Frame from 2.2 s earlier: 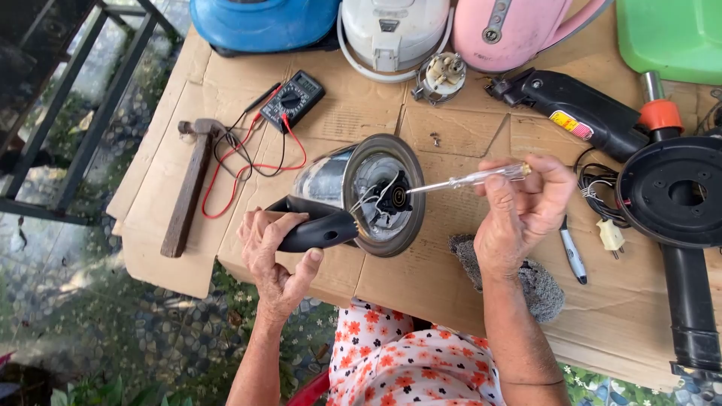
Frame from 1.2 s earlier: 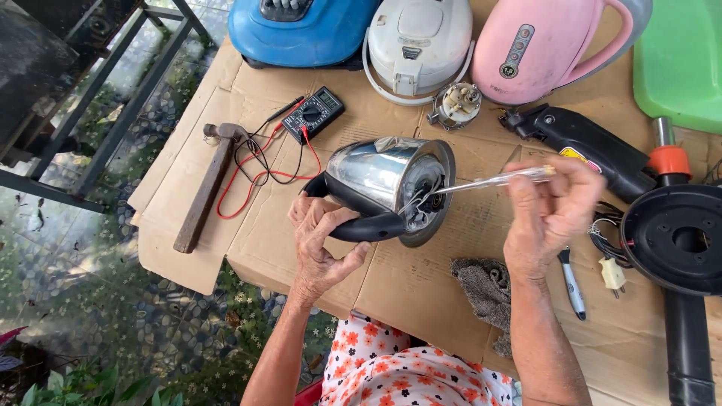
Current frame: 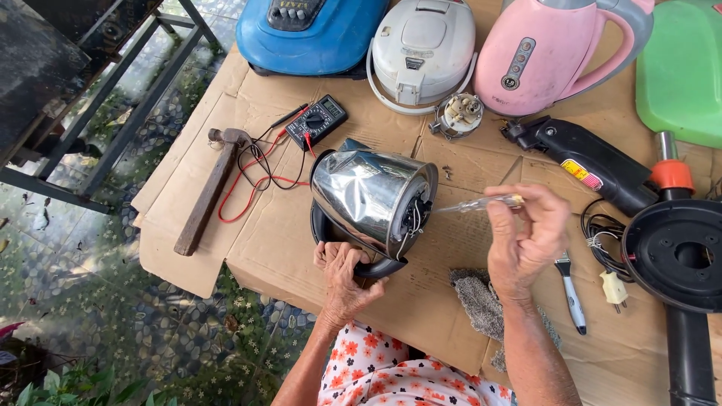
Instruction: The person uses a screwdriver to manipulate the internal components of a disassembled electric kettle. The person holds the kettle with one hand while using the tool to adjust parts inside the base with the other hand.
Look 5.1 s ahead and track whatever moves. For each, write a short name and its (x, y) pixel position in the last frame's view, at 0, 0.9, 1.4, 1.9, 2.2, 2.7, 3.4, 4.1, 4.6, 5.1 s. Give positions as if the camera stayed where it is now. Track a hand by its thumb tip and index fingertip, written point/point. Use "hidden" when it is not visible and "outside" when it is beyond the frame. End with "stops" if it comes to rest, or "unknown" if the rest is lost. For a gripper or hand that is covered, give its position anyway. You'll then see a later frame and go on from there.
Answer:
clear-handled tester screwdriver: (478, 204) (474, 203) (469, 197) (466, 200) (461, 199) (463, 195) (465, 195) (465, 197) (462, 204) (458, 200)
right hand: (491, 197)/(516, 188) (483, 195)/(508, 189) (482, 191)/(510, 185) (478, 194)/(509, 188) (471, 193)/(496, 187) (474, 188)/(501, 180) (475, 185)/(506, 181) (479, 186)/(509, 179) (471, 194)/(501, 187) (468, 193)/(498, 189)

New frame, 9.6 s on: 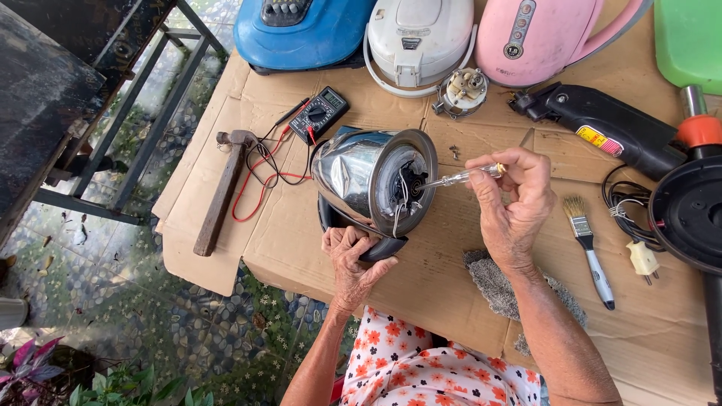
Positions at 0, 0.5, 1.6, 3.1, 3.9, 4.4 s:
clear-handled tester screwdriver: (464, 177) (474, 171) (470, 173) (473, 177) (459, 184) (482, 177)
right hand: (473, 166)/(497, 158) (488, 157)/(516, 151) (473, 163)/(491, 160) (476, 163)/(497, 152) (448, 186)/(487, 166) (489, 171)/(539, 165)

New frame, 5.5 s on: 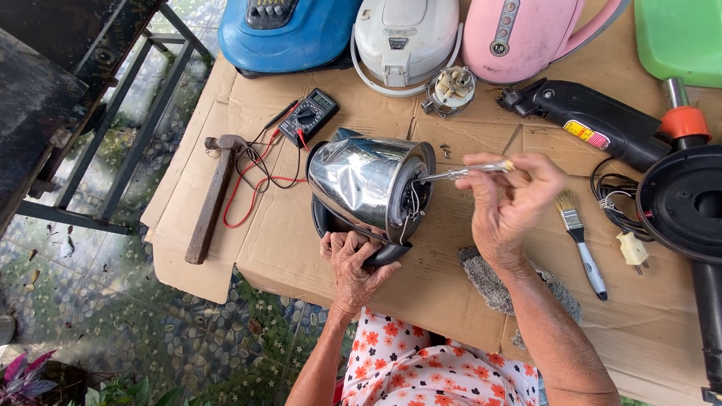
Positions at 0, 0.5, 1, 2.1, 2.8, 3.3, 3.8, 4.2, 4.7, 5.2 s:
clear-handled tester screwdriver: (466, 173) (465, 173) (462, 173) (447, 186) (440, 198) (489, 175) (413, 149) (417, 157) (408, 163) (407, 161)
left hand: (403, 262)/(381, 255) (403, 261)/(382, 255) (404, 260)/(382, 254) (403, 260)/(382, 254) (403, 261)/(382, 253) (384, 257)/(367, 250) (370, 257)/(352, 252) stops
right hand: (472, 167)/(516, 160) (471, 168)/(511, 159) (464, 169)/(501, 161) (443, 182)/(473, 171) (431, 200)/(453, 188) (505, 169)/(554, 170) (416, 143)/(456, 128) (420, 154)/(459, 143) (404, 159)/(433, 146) (407, 151)/(438, 138)

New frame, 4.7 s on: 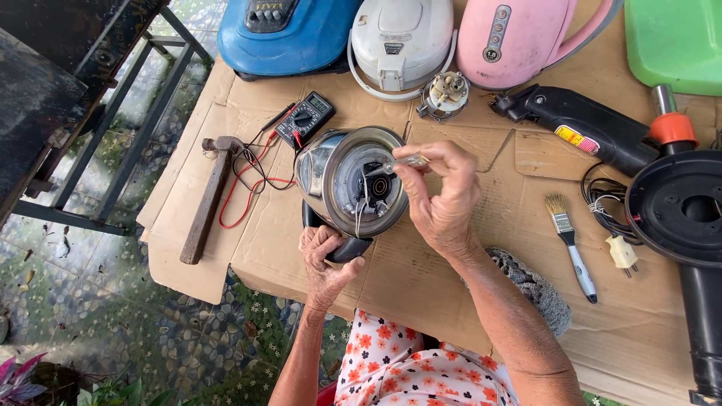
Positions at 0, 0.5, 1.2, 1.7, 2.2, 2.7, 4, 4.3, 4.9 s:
steel electric kettle with black handle: (354, 183) (354, 184) (354, 184) (356, 185) (353, 178) (351, 176) (351, 177) (351, 177) (364, 168)
clear-handled tester screwdriver: (399, 165) (399, 162) (399, 184) (389, 197) (406, 191) (393, 186) (394, 184) (395, 184) (428, 174)
left hand: (365, 259)/(348, 254) (367, 258)/(350, 253) (369, 257)/(352, 251) (372, 260)/(354, 253) (365, 251)/(347, 248) (366, 250)/(347, 249) (365, 252)/(345, 250) (365, 254)/(347, 250) (350, 237)/(332, 236)
right hand: (396, 161)/(424, 148) (399, 153)/(429, 141) (395, 184)/(424, 171) (383, 200)/(398, 184) (407, 196)/(431, 181) (392, 188)/(412, 178) (395, 185)/(416, 172) (394, 184)/(415, 171) (428, 173)/(464, 155)

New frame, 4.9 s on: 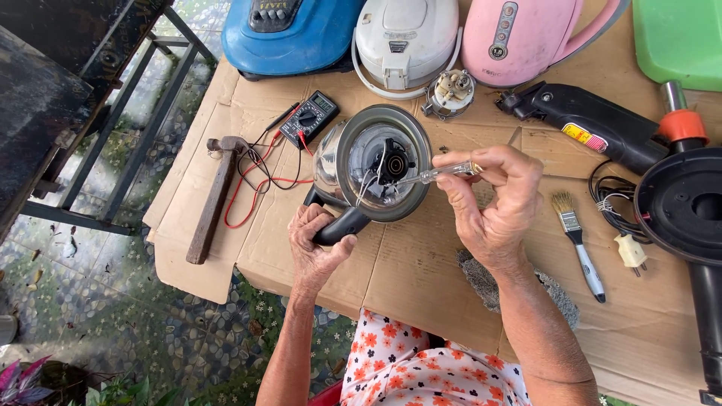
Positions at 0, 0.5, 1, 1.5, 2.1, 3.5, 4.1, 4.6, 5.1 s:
right hand: (438, 172)/(474, 155) (437, 171)/(477, 153) (430, 173)/(468, 156) (433, 172)/(470, 155) (419, 174)/(457, 155) (439, 168)/(484, 152) (427, 173)/(467, 153) (429, 173)/(460, 156) (433, 174)/(462, 158)

